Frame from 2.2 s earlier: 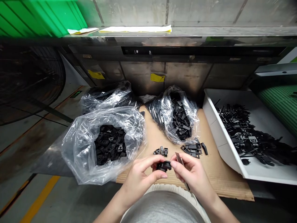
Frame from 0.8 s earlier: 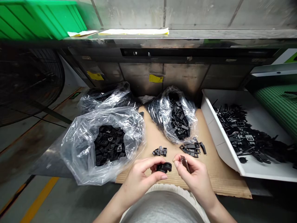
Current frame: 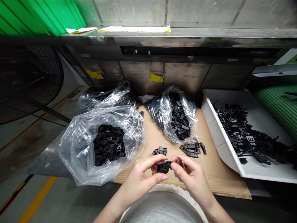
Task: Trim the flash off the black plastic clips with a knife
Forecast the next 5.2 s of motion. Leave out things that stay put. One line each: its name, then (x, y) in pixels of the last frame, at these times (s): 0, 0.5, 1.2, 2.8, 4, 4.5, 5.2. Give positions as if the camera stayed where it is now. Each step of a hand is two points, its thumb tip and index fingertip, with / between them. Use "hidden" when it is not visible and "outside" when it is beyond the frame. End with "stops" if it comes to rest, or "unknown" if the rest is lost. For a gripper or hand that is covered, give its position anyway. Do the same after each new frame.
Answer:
right hand: (170, 164)/(168, 165) (171, 163)/(167, 166) (172, 162)/(172, 170) unknown

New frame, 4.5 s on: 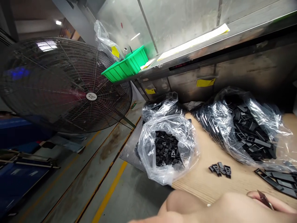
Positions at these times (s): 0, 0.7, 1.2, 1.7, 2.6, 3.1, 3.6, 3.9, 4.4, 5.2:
trimming knife: hidden (283, 206) (296, 211) (289, 214) (266, 199) (276, 201) (278, 209) (265, 182) (263, 191) (287, 200)
black plastic clip: hidden (250, 196) (241, 184) (242, 183) (230, 170) (232, 174) (234, 172) (227, 174) hidden hidden
black plastic clip: (228, 170) (228, 170) (228, 170) (228, 170) (228, 170) (228, 170) (228, 170) (228, 170) (227, 167) (253, 182)

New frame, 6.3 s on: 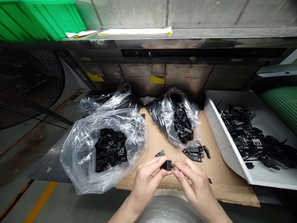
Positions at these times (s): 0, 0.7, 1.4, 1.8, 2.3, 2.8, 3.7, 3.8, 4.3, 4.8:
trimming knife: (189, 174) (189, 175) (188, 165) (187, 178) (186, 177) (186, 177) (193, 192) (193, 179) (191, 179) (192, 176)
black plastic clip: (167, 165) (167, 166) (169, 172) (161, 161) (161, 169) (162, 169) (164, 169) (163, 168) (165, 171) (165, 169)
left hand: (170, 169)/(173, 166) (170, 173)/(174, 165) (174, 177)/(176, 172) (162, 163)/(161, 155) (165, 172)/(168, 167) (166, 173)/(170, 169) (167, 173)/(171, 167) (166, 172)/(170, 164) (168, 173)/(174, 171) (170, 174)/(175, 174)
right hand: (176, 171)/(170, 169) (179, 168)/(173, 172) (177, 163)/(178, 168) (178, 173)/(170, 169) (175, 173)/(167, 169) (176, 173)/(167, 173) (177, 181)/(169, 178) (180, 175)/(171, 169) (177, 177)/(167, 170) (178, 174)/(172, 170)

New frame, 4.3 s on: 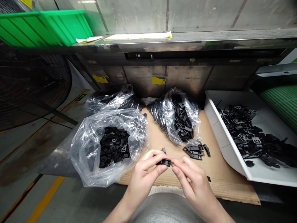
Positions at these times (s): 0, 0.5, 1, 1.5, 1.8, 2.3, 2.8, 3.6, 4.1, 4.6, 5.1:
trimming knife: (189, 170) (189, 168) (187, 170) (186, 171) (188, 173) (189, 183) (185, 171) (176, 159) (177, 164) (180, 167) (194, 158)
black plastic clip: (164, 151) (164, 151) (164, 151) (164, 151) (164, 151) (164, 151) (164, 151) (164, 152) (167, 153) (163, 155) (161, 162)
left hand: (167, 165)/(172, 162) (169, 165)/(174, 165) (169, 166)/(173, 163) (164, 164)/(173, 162) (165, 165)/(175, 163) (168, 165)/(173, 163) (165, 169)/(169, 163) (128, 140)/(127, 132) (158, 155)/(161, 151) (165, 160)/(167, 154) (164, 167)/(167, 163)
right hand: (176, 168)/(166, 162) (176, 166)/(171, 163) (182, 159)/(176, 167) (176, 161)/(180, 177) (175, 162)/(177, 176) (177, 167)/(176, 182) (173, 164)/(170, 167) (166, 155)/(166, 154) (169, 160)/(166, 159) (178, 168)/(170, 161) (187, 156)/(182, 152)

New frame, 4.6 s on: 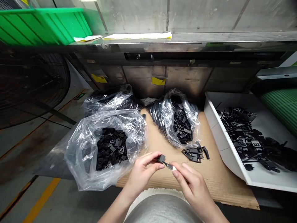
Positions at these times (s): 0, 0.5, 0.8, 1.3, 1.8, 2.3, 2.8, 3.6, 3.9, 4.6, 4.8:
trimming knife: (179, 172) (193, 163) (184, 172) (182, 175) (177, 162) (178, 165) (179, 168) (181, 173) (179, 176) stops
black plastic clip: (161, 159) (160, 166) (161, 164) (161, 166) (162, 163) (161, 161) (161, 160) (158, 165) stops
left hand: (163, 164)/(166, 158) (162, 172)/(165, 167) (162, 169)/(166, 161) (161, 168)/(164, 161) (164, 169)/(167, 162) (164, 171)/(166, 159) (164, 172)/(165, 157) (162, 169)/(163, 161) (162, 170)/(165, 166) stops
right hand: (177, 172)/(169, 165) (186, 160)/(181, 156) (177, 166)/(170, 167) (167, 175)/(165, 187) (168, 158)/(168, 163) (169, 162)/(167, 165) (169, 165)/(166, 167) (170, 171)/(167, 172) (169, 172)/(165, 172) stops

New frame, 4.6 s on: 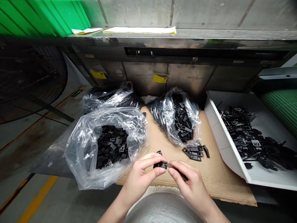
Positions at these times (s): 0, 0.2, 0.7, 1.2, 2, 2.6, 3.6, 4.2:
left hand: (165, 168)/(170, 165) (166, 168)/(170, 165) (166, 168)/(170, 165) (166, 169)/(168, 164) (164, 167)/(167, 161) (165, 167)/(169, 162) (166, 168)/(169, 163) (165, 165)/(167, 157)
right hand: (171, 170)/(166, 171) (171, 170)/(167, 171) (169, 172)/(166, 176) (169, 175)/(165, 178) (169, 174)/(165, 172) (171, 172)/(166, 170) (170, 172)/(165, 170) (175, 170)/(167, 164)

